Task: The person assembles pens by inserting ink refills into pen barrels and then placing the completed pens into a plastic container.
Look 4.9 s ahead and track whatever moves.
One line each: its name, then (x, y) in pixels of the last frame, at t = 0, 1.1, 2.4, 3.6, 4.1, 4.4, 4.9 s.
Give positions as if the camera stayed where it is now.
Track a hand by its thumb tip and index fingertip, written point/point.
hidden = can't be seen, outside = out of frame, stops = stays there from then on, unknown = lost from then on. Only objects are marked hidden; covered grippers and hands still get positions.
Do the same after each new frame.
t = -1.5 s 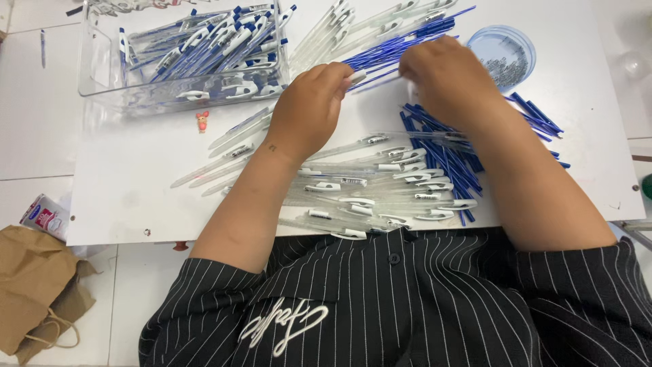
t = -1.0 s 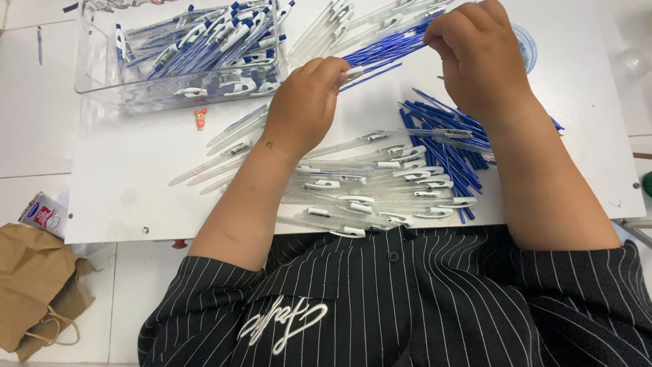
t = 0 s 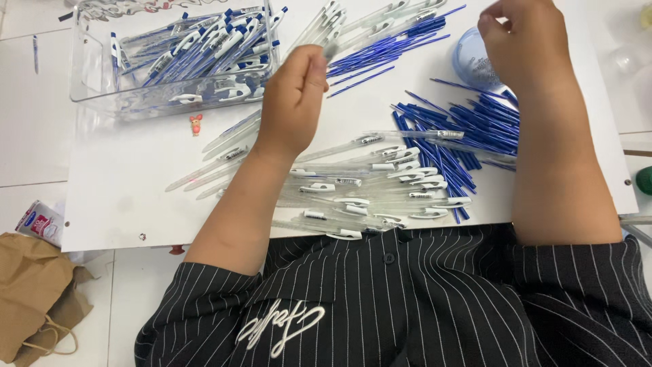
clear pen barrel with white clip: (329, 51) (349, 73) (367, 101) (366, 92) hidden hidden hidden
left hand: (325, 57)/(333, 73) (338, 85)/(339, 80) (361, 111)/(354, 116) (353, 108)/(357, 104) (216, 40)/(207, 2) (351, 119)/(348, 99) (371, 141)/(373, 138)
right hand: (487, 17)/(481, 18) (462, 114)/(458, 115) (394, 90)/(390, 86) (393, 62)/(393, 101) (435, 35)/(435, 38) (471, 16)/(471, 25) (475, 60)/(465, 57)

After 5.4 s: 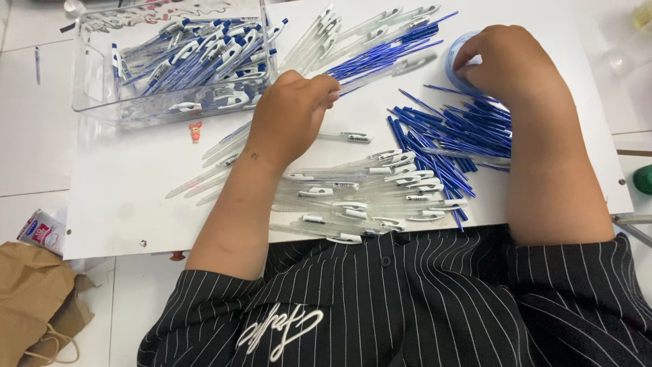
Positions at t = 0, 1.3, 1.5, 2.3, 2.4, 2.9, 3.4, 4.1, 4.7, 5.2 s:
clear pen barrel with white clip: (387, 73) (382, 76) (370, 56) (373, 62) (374, 64) (377, 61) (377, 63) (364, 55) (372, 63) (371, 67)
thin blue ink refill: (446, 89) (446, 89) (446, 89) (481, 55) (476, 48) (450, 22) (454, 15) hidden hidden hidden
right hand: (474, 70)/(456, 72) (433, 39)/(410, 45) (433, 43)/(426, 55) (485, 29)/(467, 23) (486, 43)/(461, 19) outside/(458, 7) (452, 15)/(429, 15) (437, 110)/(429, 116) (470, 34)/(460, 25) (466, 31)/(460, 24)

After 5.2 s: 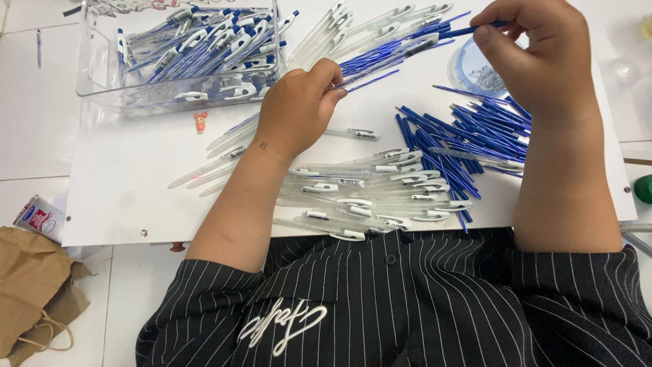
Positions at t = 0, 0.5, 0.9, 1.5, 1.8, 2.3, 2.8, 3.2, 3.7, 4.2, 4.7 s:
clear pen barrel with white clip: (389, 61) (386, 70) (387, 67) (388, 66) (389, 69) (396, 70) (369, 40) (182, 20) hidden hidden hidden
clear pen barrel with white clip: (340, 131) (340, 131) (340, 131) (340, 131) (340, 131) (340, 131) (340, 131) (340, 131) (340, 131) (354, 129) (364, 98)
dark blue pen plunger: (471, 30) (442, 53) hidden hidden hidden hidden hidden hidden hidden hidden hidden
left hand: (339, 94)/(335, 86) (335, 94)/(330, 87) (336, 90)/(331, 85) (340, 95)/(333, 87) (340, 96)/(332, 90) (344, 100)/(336, 92) (324, 69)/(320, 64) (177, 34)/(171, 34) (222, 18)/outside (344, 128)/(341, 134) (355, 108)/(360, 95)
right hand: (483, 30)/(477, 23) (456, 48)/(448, 45) (441, 51)/(439, 47) (447, 45)/(448, 43) (448, 38)/(446, 47) (455, 28)/(449, 67) outside/(453, 31) outside/(486, 17) outside/(509, 27) (484, 63)/(477, 64) (472, 25)/(465, 23)

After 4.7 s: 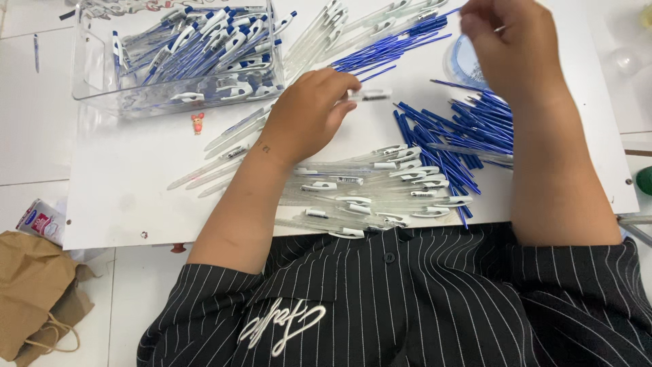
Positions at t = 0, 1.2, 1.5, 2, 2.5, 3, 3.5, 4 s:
clear pen barrel with white clip: (359, 96) (344, 66) (341, 66) (332, 62) (341, 70) (355, 88) (348, 74) (354, 83)
thin blue ink refill: (375, 74) (375, 74) (362, 93) (395, 53) (398, 53) hidden hidden hidden
left hand: (351, 105)/(357, 92) (340, 76)/(346, 61) (337, 78)/(339, 60) (312, 81)/(326, 62) (324, 83)/(335, 68) (345, 100)/(353, 85) (342, 88)/(342, 73) (347, 93)/(350, 80)
right hand: (469, 19)/(461, 17) (394, 75)/(380, 57) (391, 87)/(385, 79) (459, 43)/(447, 49) (451, 35)/(443, 39) (388, 86)/(376, 62) (407, 100)/(413, 101) (415, 58)/(402, 37)

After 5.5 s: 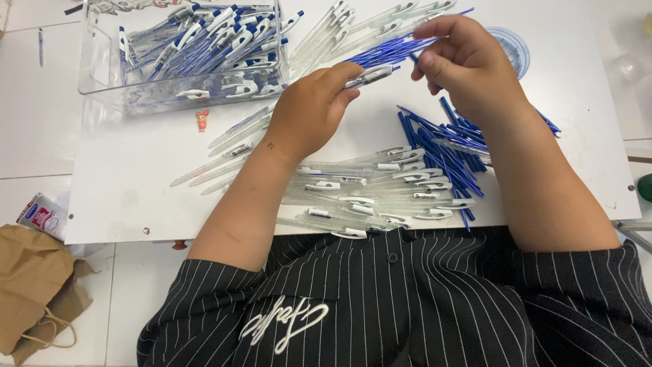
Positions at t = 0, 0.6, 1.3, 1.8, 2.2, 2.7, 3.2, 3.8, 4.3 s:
clear pen barrel with white clip: (363, 79) (365, 89) (377, 105) (357, 80) (359, 81) (363, 86) (367, 86) (249, 12) hidden
dark blue pen plunger: (416, 60) (399, 86) (401, 76) (403, 69) (400, 72) hidden hidden hidden hidden
left hand: (353, 91)/(359, 74) (356, 98)/(365, 82) (367, 110)/(377, 102) (355, 91)/(355, 78) (355, 92)/(353, 84) (358, 97)/(357, 85) (360, 97)/(360, 85) (244, 26)/(236, 7) (343, 96)/(337, 87)
right hand: (422, 55)/(418, 36) (401, 82)/(404, 86) (395, 72)/(382, 78) (410, 73)/(407, 74) (408, 73)/(400, 75) (405, 69)/(401, 94) (405, 58)/(403, 104) (453, 23)/(436, 41) (475, 15)/(473, 34)

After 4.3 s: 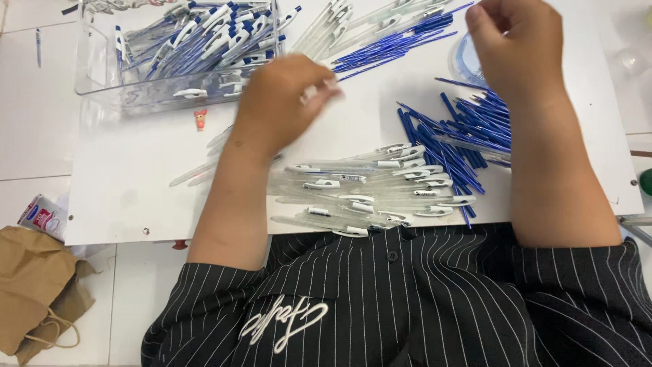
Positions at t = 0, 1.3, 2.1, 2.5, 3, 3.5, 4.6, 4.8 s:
clear pen barrel with white clip: hidden (363, 80) (361, 70) (375, 81) (365, 73) (368, 73) (375, 84) (370, 74)
thin blue ink refill: hidden hidden hidden hidden hidden (407, 67) (428, 56) hidden
left hand: (342, 94)/(336, 84) (352, 100)/(352, 86) (347, 93)/(352, 85) (360, 102)/(362, 97) (349, 95)/(349, 88) (350, 94)/(348, 88) (359, 101)/(361, 94) (353, 93)/(354, 85)
right hand: (475, 9)/(473, 29) (470, 42)/(471, 37) (467, 20)/(465, 22) (411, 53)/(415, 51) (413, 97)/(418, 97) (423, 84)/(419, 80) (394, 81)/(404, 115) (399, 102)/(408, 93)

